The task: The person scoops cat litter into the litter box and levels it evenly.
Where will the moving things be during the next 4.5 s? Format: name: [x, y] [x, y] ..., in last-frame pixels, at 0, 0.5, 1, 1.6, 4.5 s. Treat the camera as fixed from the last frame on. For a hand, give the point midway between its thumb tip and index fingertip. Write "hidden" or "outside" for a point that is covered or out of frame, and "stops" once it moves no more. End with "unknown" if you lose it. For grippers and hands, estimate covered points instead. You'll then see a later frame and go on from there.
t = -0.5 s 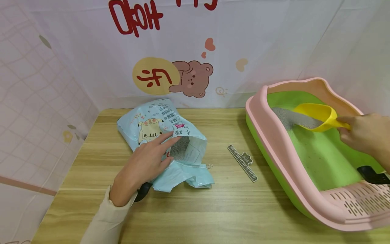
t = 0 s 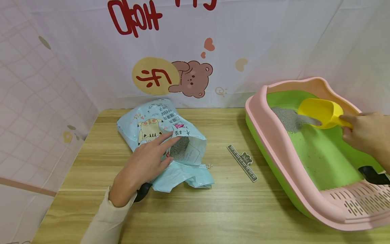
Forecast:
yellow plastic scoop: [322, 115] [324, 113] [310, 121] [292, 127] [288, 156]

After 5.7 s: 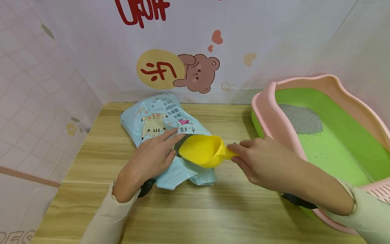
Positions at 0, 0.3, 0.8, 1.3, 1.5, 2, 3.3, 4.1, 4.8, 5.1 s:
yellow plastic scoop: [208, 151] [208, 153] [204, 154] [201, 154] [200, 153] [198, 152] [193, 150] [191, 145] [188, 143] [190, 146]
right hand: [233, 159] [231, 160] [231, 157] [225, 157] [222, 157] [219, 158] [210, 160] [206, 154] [196, 150] [204, 156]

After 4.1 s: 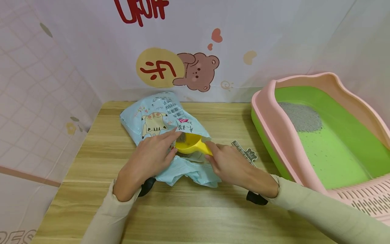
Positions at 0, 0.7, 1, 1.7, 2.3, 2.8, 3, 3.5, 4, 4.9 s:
yellow plastic scoop: [191, 144] [188, 142] [190, 145] [203, 152] [205, 154] [211, 159] [213, 161] [219, 165] [229, 169] [251, 163]
right hand: [206, 153] [197, 149] [205, 154] [223, 168] [227, 171] [237, 177] [239, 179] [246, 185] [257, 191] [283, 190]

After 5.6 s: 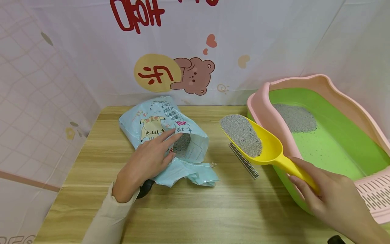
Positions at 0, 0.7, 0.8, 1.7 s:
yellow plastic scoop: [263, 147] [281, 129] [284, 127] [316, 121]
right hand: [292, 171] [310, 150] [315, 148] [344, 140]

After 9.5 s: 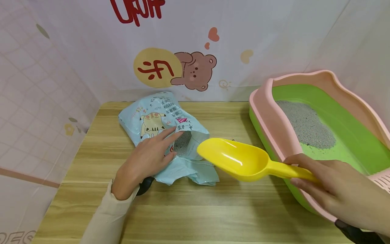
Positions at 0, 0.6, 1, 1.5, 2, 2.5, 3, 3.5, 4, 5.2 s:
yellow plastic scoop: [247, 162] [207, 151] [204, 155] [198, 152] [193, 146] [192, 147] [188, 141] [191, 144] [204, 153] [219, 164]
right hand: [288, 174] [238, 164] [230, 164] [222, 159] [214, 156] [211, 158] [202, 149] [208, 155] [227, 170] [248, 182]

